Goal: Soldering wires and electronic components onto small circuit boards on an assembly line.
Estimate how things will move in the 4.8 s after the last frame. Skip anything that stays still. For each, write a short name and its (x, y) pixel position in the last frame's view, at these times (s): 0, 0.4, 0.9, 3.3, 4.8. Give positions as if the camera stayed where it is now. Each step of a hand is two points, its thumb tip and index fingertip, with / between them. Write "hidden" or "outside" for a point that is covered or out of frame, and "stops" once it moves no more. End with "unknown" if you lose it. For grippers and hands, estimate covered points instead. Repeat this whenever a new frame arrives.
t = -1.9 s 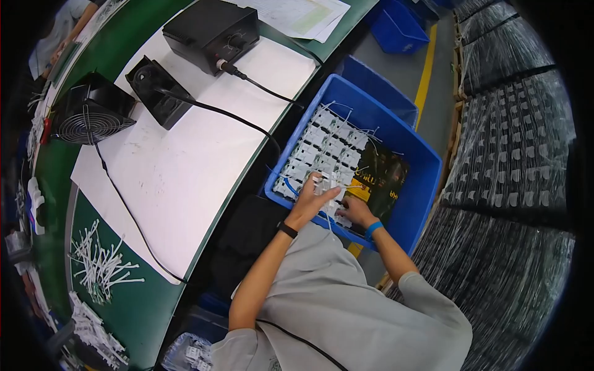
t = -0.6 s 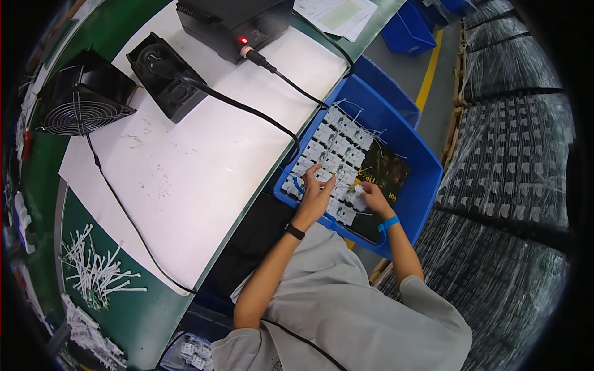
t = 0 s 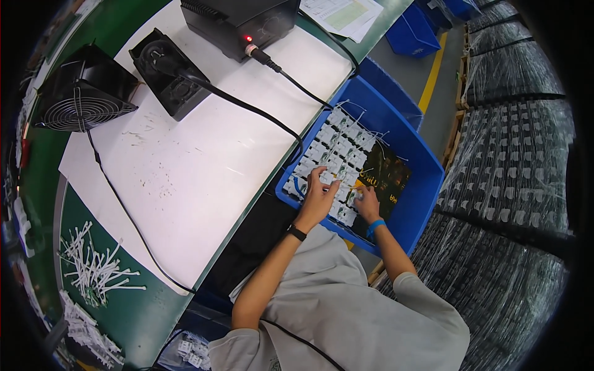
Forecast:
white plastic housing: hidden hidden hidden (103, 339) (70, 301)
left hand: (337, 182)/(324, 166) (338, 183)/(328, 169) (339, 183)/(330, 170) (99, 334)/(92, 333) (72, 310)/(65, 296)
right hand: (356, 199)/(358, 188) (351, 198)/(355, 188) (354, 201)/(358, 191) (91, 269)/(90, 267) (49, 241)/(48, 237)

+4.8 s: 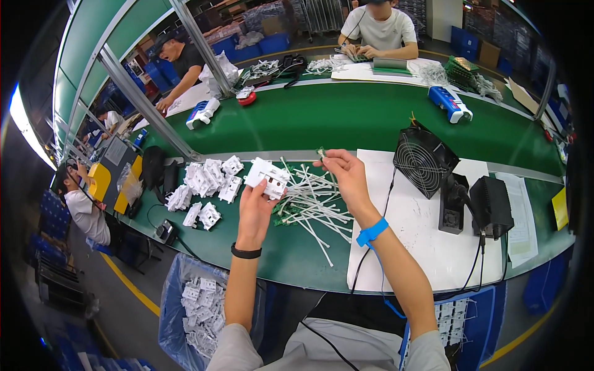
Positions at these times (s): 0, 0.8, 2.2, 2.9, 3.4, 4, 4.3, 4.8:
white plastic housing: (266, 178) (271, 182) (288, 196) (301, 197) (299, 199) (310, 208) (326, 231) (382, 186)
small green circuit board with white wire: (321, 154) (314, 170) (310, 194) (320, 196) (320, 199) (331, 203) (354, 192) (390, 175)
left hand: (261, 180)/(266, 171) (275, 189)/(261, 160) (290, 201)/(280, 174) (304, 202)/(296, 177) (301, 203)/(295, 179) (310, 209)/(305, 186) (335, 226)/(337, 205) (381, 172)/(380, 169)
right hand: (324, 159)/(320, 154) (316, 179)/(318, 175) (315, 201)/(315, 200) (326, 202)/(327, 202) (325, 203)/(327, 205) (332, 207)/(332, 210) (342, 223)/(343, 223) (386, 216)/(384, 206)

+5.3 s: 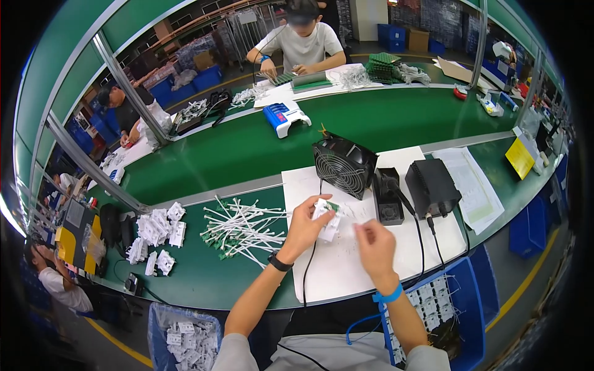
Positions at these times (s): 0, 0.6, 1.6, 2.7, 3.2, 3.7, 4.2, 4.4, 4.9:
white plastic housing: (328, 219) (351, 241) (349, 238) (351, 237) (350, 238) (351, 237) (351, 236) (349, 236) (346, 232)
small green circuit board with white wire: (332, 207) (360, 237) (357, 232) (359, 235) (358, 237) (359, 237) (358, 237) (357, 236) (354, 233)
black soldering iron: (399, 193) (398, 192) (409, 228) (401, 231) (404, 231) (404, 232) (403, 234) (403, 233) (396, 237)
left hand: (333, 213)/(330, 197) (357, 239)/(356, 224) (348, 249)/(348, 223) (341, 250)/(355, 238) (344, 251)/(357, 233) (343, 251)/(357, 234) (343, 251)/(357, 233) (340, 249)/(356, 232) (336, 245)/(354, 230)
right hand: (355, 227)/(360, 230) (391, 191)/(397, 185) (404, 222)/(408, 225) (396, 226)/(403, 229) (400, 225)/(407, 230) (399, 228)/(406, 231) (397, 229)/(405, 232) (399, 229)/(407, 231) (387, 235)/(395, 235)

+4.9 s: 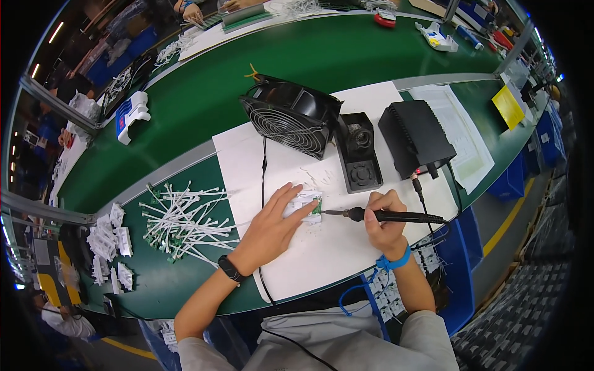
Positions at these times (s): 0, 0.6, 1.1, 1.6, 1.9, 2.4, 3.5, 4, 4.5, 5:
small green circuit board with white wire: (316, 206) (316, 204) (316, 203) (314, 201) (314, 199) (314, 186) stops
black soldering iron: (374, 215) (375, 214) (381, 212) (376, 209) (383, 203) (392, 197) (355, 210) (347, 216) (369, 212) (367, 211)
right hand: (362, 211)/(373, 209) (363, 211)/(374, 209) (370, 205)/(381, 207) (359, 202)/(371, 204) (367, 195)/(376, 195) (378, 193)/(385, 188) (351, 201)/(359, 202) (342, 206)/(352, 204) (365, 199)/(375, 203) (366, 197)/(376, 203)

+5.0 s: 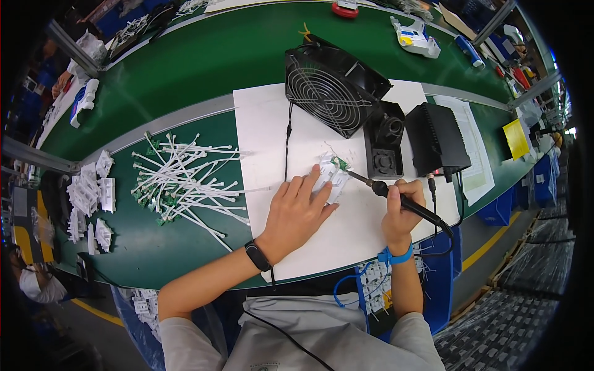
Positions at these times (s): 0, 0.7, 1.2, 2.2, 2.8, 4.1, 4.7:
white plastic housing: (330, 177) (331, 178) (333, 177) (231, 109) (207, 104) stops
black soldering iron: (396, 197) (429, 199) (410, 137) (406, 134) stops
white plastic housing: hidden hidden hidden hidden hidden (134, 222) (161, 228)
left hand: (328, 205)/(326, 186) (329, 206)/(326, 185) (330, 205)/(327, 185) (243, 122)/(228, 117) (123, 175)/(103, 170) (144, 228)/(118, 214) (173, 235)/(149, 220)
right hand: (387, 185)/(394, 192) (431, 185)/(428, 194) (395, 122)/(400, 127) (392, 169)/(392, 168) (367, 186)/(369, 193) (171, 223)/(169, 212) (169, 221)/(178, 212)

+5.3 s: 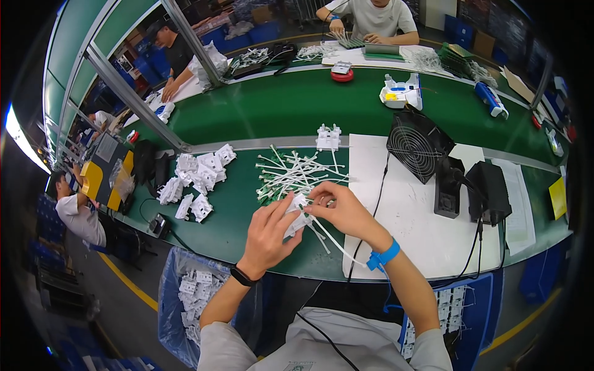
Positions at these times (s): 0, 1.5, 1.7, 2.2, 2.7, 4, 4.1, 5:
black soldering iron: (462, 180) (464, 182) (465, 185) (480, 201) (455, 220) stops
white plastic housing: (297, 214) (385, 215) (392, 216) (404, 205) (397, 213) stops
small green circuit board with white wire: (304, 203) (397, 212) (404, 214) (411, 205) (405, 214) stops
left hand: (296, 228)/(297, 208) (392, 214)/(390, 196) (400, 214)/(399, 197) (406, 210)/(408, 192) (391, 226)/(402, 209) (390, 224)/(405, 210) stops
right hand: (307, 207)/(312, 207) (453, 182)/(461, 175) (456, 183)/(459, 179) (467, 189)/(471, 191) (448, 216)/(452, 219) (448, 222)/(450, 226) (449, 222)/(450, 227) (449, 227)/(450, 228)

